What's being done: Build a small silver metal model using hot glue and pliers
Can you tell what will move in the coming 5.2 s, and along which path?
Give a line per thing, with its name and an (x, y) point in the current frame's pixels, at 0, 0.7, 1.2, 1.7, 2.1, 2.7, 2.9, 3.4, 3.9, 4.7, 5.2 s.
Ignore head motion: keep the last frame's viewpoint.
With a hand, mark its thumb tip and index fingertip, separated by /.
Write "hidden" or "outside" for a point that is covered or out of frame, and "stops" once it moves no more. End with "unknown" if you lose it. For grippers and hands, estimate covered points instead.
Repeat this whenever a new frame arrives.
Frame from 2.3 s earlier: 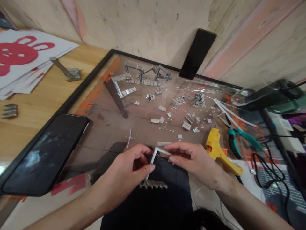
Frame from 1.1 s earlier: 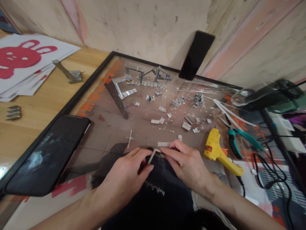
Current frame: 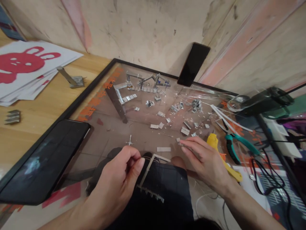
yellow hot glue gun: (218, 153) (218, 153) (218, 153) (218, 153) (218, 153) (218, 153) (218, 153) (218, 153) (214, 153) (265, 184) (268, 203)
small silver metal cross: (130, 142) (130, 142) (130, 142) (132, 143) (134, 144) (155, 152) (156, 157) (174, 154) (177, 132) (189, 150) (188, 163)
left hand: (139, 159)/(138, 165) (134, 151)/(125, 166) (124, 131)/(123, 126) (131, 139)/(127, 138) (132, 139)/(128, 140) (162, 146)/(154, 138) (161, 147)/(154, 141) (176, 133)/(168, 129) (178, 119)/(171, 116) (188, 135)/(182, 137) (185, 147)/(183, 150)
right hand: (185, 148)/(179, 143) (188, 160)/(195, 173) (194, 158)/(187, 160) (186, 158)/(183, 161) (179, 162)/(179, 155) (191, 159)/(187, 159) (185, 162)/(186, 165) (224, 151)/(224, 144) (215, 162)/(213, 141) (275, 188)/(239, 160) (296, 217)/(251, 162)

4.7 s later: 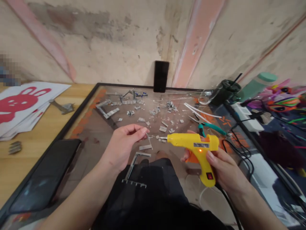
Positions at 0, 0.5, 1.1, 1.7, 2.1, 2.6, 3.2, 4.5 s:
yellow hot glue gun: (200, 150) (195, 160) (196, 171) (194, 174) (191, 174) (192, 176) stops
small silver metal cross: (149, 140) (150, 149) (147, 149) (149, 151) stops
left hand: (148, 130)/(147, 132) (149, 139)/(149, 142) (147, 138)/(145, 141) (150, 142)/(148, 145) (150, 142)/(149, 146) stops
right hand: (205, 151)/(189, 139) (207, 163)/(191, 138) (202, 183)/(189, 144) (198, 188)/(188, 146) (196, 193)/(186, 146) (195, 194)/(186, 146) (195, 192)/(187, 146) (195, 199)/(189, 147)

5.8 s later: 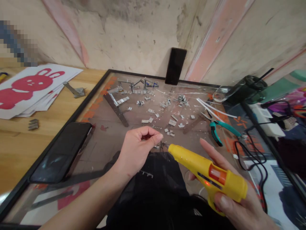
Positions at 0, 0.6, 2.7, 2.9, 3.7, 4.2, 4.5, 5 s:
yellow hot glue gun: (209, 176) (210, 176) hidden (209, 177) (207, 179) (208, 182) (213, 180) (210, 180)

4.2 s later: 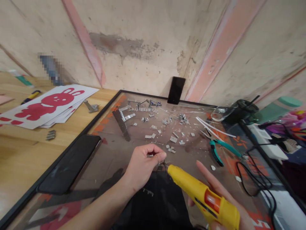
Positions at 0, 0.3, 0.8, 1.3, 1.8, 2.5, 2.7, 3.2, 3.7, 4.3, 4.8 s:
right hand: (218, 221)/(198, 162) (218, 222)/(201, 162) (217, 221)/(202, 164) (220, 227)/(203, 165) (219, 227)/(201, 165) (217, 223)/(200, 163) (220, 223)/(202, 162) (219, 223)/(201, 163) (220, 226)/(204, 164) (220, 227)/(203, 164) outside/(202, 166)

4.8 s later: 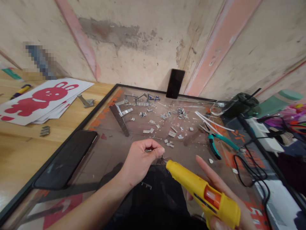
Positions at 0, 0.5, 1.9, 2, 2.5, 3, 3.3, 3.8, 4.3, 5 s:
yellow hot glue gun: (204, 192) (206, 191) (203, 192) (205, 191) (185, 169) stops
small silver metal cross: (163, 158) (162, 158) (162, 158) (162, 158) (156, 152) (158, 153) stops
blue gem with silver back: (211, 161) (211, 161) (211, 161) (211, 161) (211, 161) (204, 159) (200, 158) (190, 156) (176, 153) (169, 153)
left hand: (163, 149)/(161, 154) (162, 148)/(161, 153) (163, 148)/(161, 153) (162, 148)/(160, 154) (155, 141)/(151, 140) (156, 142)/(154, 141) (158, 144)/(155, 142) (160, 143)/(159, 146) stops
right hand: (214, 222)/(201, 160) (217, 222)/(202, 160) (216, 221)/(200, 159) (217, 219)/(202, 158) (189, 179)/(188, 149) (210, 163)/(207, 161) (209, 160)/(209, 157) (189, 157)/(194, 156) (180, 154)/(174, 148) (171, 157)/(169, 154)

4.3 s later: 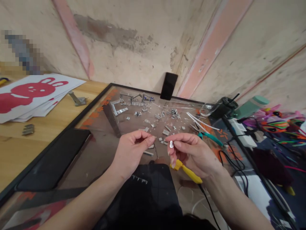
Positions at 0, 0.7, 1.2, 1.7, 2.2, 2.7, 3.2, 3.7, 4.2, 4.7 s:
small silver metal cross: (155, 148) (156, 148) (155, 148) (156, 149) (160, 156) (161, 157) (160, 157) (160, 157) (160, 158) (159, 155)
blue gem with silver back: (171, 144) (165, 146) (166, 147) (165, 149) (160, 155) (160, 155) (160, 155) (158, 155) (160, 157) (158, 152)
left hand: (155, 138)/(154, 142) (155, 137)/(154, 142) (154, 136)/(153, 139) (155, 137)/(153, 141) (158, 142)/(158, 146) (160, 145)/(160, 150) (160, 144)/(159, 150) (158, 143)/(158, 149) (160, 145)/(159, 152) (157, 142)/(157, 148)
right hand: (175, 145)/(170, 141) (166, 150)/(164, 148) (166, 148)/(165, 143) (166, 149)/(169, 146) (163, 154)/(164, 155) (163, 154)/(163, 156) (164, 151)/(164, 148) (159, 155)/(159, 149) (160, 155)/(157, 152) (160, 151)/(157, 148)

